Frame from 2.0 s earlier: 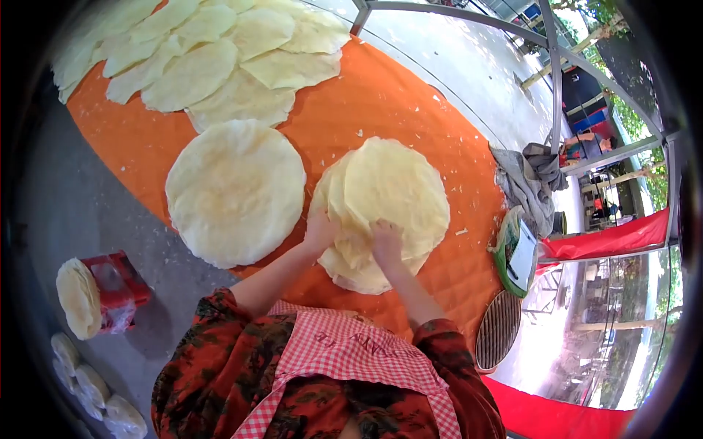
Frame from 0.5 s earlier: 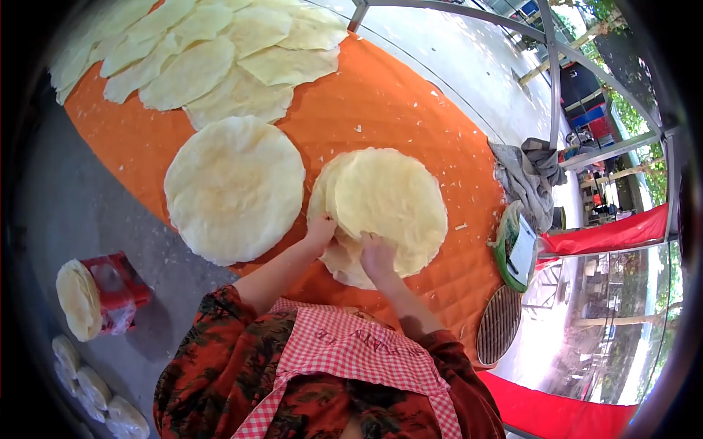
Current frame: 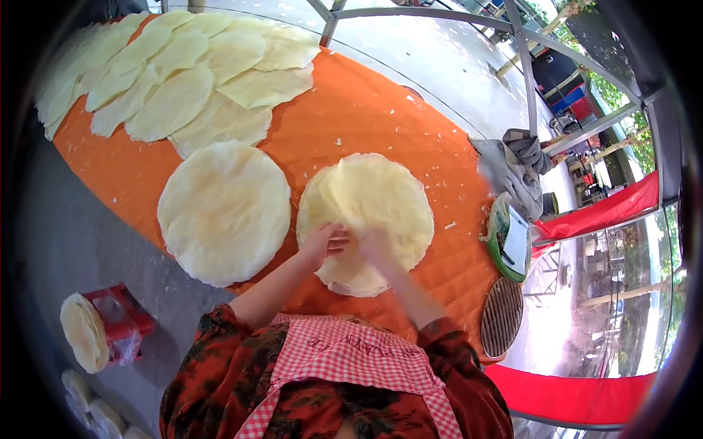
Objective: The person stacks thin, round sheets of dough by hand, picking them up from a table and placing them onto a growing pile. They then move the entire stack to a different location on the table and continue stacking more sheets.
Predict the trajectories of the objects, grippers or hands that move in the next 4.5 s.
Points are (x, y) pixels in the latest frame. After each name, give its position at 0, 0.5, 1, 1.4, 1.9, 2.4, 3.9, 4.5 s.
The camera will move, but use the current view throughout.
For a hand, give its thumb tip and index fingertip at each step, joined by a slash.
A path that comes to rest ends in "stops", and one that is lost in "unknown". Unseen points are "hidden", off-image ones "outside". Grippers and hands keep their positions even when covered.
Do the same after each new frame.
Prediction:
stack of round dough sheets: (376, 211) (377, 234) (378, 235) (392, 231) (405, 202) (376, 235) (208, 206) (223, 216)
left hand: (337, 226)/(341, 227) (334, 227)/(341, 224) (340, 249)/(333, 230) (361, 232)/(358, 222) (345, 223)/(351, 214) (336, 231)/(329, 223) (172, 248)/(163, 232) (184, 253)/(178, 241)
right hand: (366, 237)/(366, 228) (366, 287)/(364, 274) (418, 238)/(431, 229) (352, 272)/(365, 244) (461, 238)/(462, 225) (419, 242)/(416, 252) (274, 173)/(274, 163) (279, 192)/(278, 186)

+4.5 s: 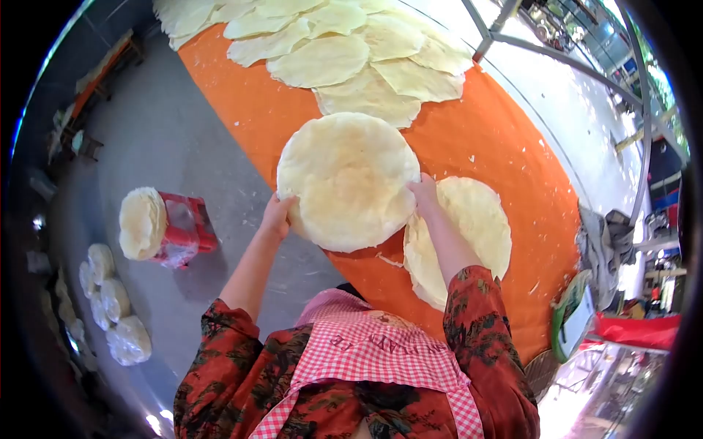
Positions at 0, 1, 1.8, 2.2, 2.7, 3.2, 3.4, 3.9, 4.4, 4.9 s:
stack of round dough sheets: (348, 181) (332, 166) (341, 173) (341, 169) (341, 168) (340, 163) (348, 170) (351, 171) (355, 182) (418, 191)
left hand: (297, 198)/(294, 185) (291, 208)/(300, 205) (269, 163)/(269, 157) (287, 160)/(284, 147) (310, 176)/(307, 146) (293, 138)/(283, 118) (305, 154)/(301, 133) (330, 159)/(342, 133) (348, 156)/(354, 133) (427, 268)/(431, 277)
right hand: (408, 182)/(408, 176) (399, 136)/(398, 130) (429, 180)/(430, 178) (400, 194)/(420, 187) (369, 184)/(387, 164) (384, 218)/(403, 209) (378, 216)/(400, 211) (330, 227)/(346, 196) (396, 250)/(415, 236) (441, 285)/(452, 279)

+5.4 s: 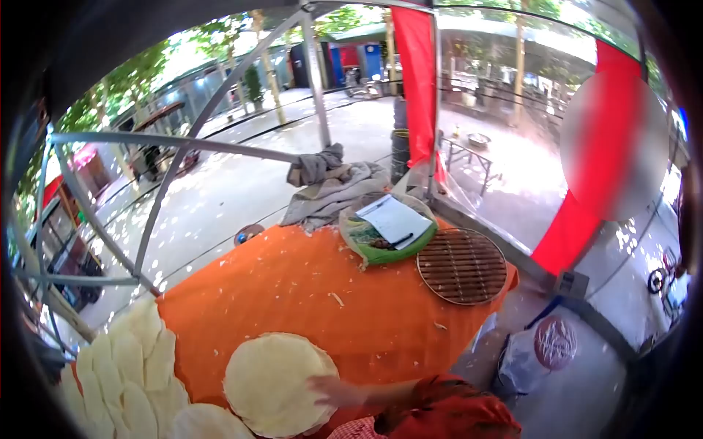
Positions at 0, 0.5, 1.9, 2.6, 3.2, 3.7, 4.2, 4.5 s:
thin bunch of round dough sheets: (279, 384) (279, 384) (279, 384) (279, 384) (279, 384) (266, 392) (219, 319) (266, 390)
left hand: (284, 402)/(285, 393) (287, 388)/(289, 382) (281, 394)/(283, 391) (279, 399)/(282, 397) (281, 428)/(283, 425) (276, 428)/(280, 426) (283, 430)/(281, 428) (283, 434)/(281, 428)
right hand: (316, 401)/(306, 387) (391, 360)/(391, 345) (394, 357)/(394, 342) (393, 357)/(393, 342) (393, 359)/(394, 344) (302, 424)/(291, 410) (210, 306)/(216, 304) (283, 402)/(283, 401)

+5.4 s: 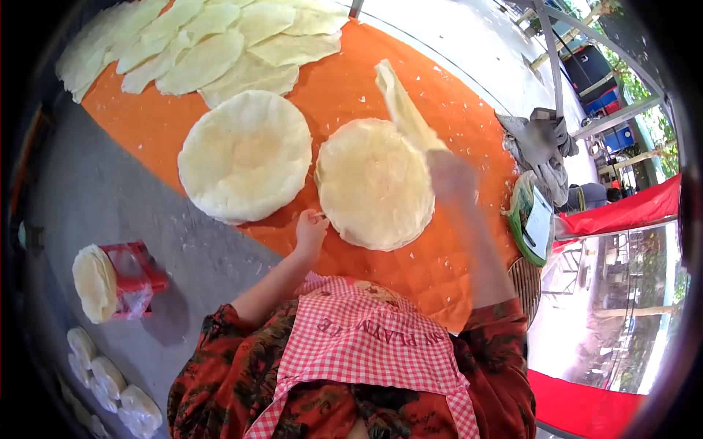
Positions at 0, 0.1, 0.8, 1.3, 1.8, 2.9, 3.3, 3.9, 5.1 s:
thin bunch of round dough sheets: (409, 114) (386, 163) (379, 175) (401, 118) (384, 182) (382, 182) (408, 140) (388, 177) (382, 195)
left hand: (325, 219)/(318, 212) (329, 220)/(323, 215) (350, 233)/(352, 227) (358, 234)/(356, 223) (345, 237)/(343, 232) (363, 231)/(358, 219) (361, 236)/(359, 230) (356, 233)/(361, 232) (355, 231)/(354, 222)
right hand: (429, 164)/(426, 161) (397, 197)/(392, 193) (375, 235)/(375, 218) (447, 136)/(449, 142) (397, 216)/(392, 213) (367, 237)/(373, 213) (449, 128)/(453, 130) (402, 206)/(399, 205) (407, 201)/(404, 204)

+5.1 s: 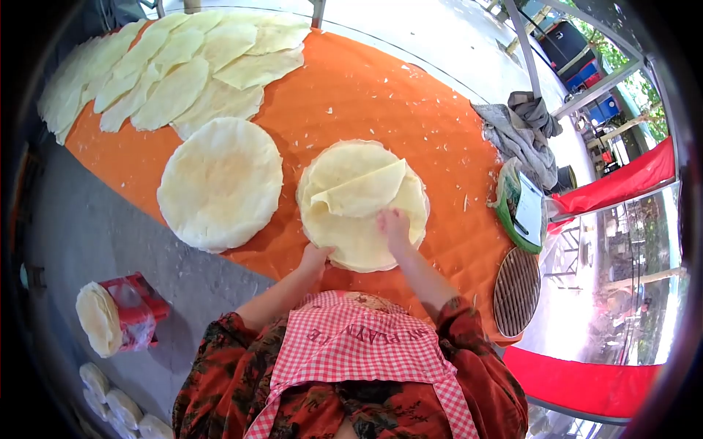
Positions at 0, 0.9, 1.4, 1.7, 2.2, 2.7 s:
left hand: (334, 246)/(332, 236) (334, 240)/(332, 236) (335, 242)/(333, 236) (332, 240)/(333, 236) (333, 246)/(334, 238) (342, 228)/(342, 221)
right hand: (384, 209)/(381, 212) (412, 231)/(414, 241) (419, 234)/(425, 237) (410, 211)/(409, 207) (409, 234)/(415, 229) (386, 248)/(383, 236)

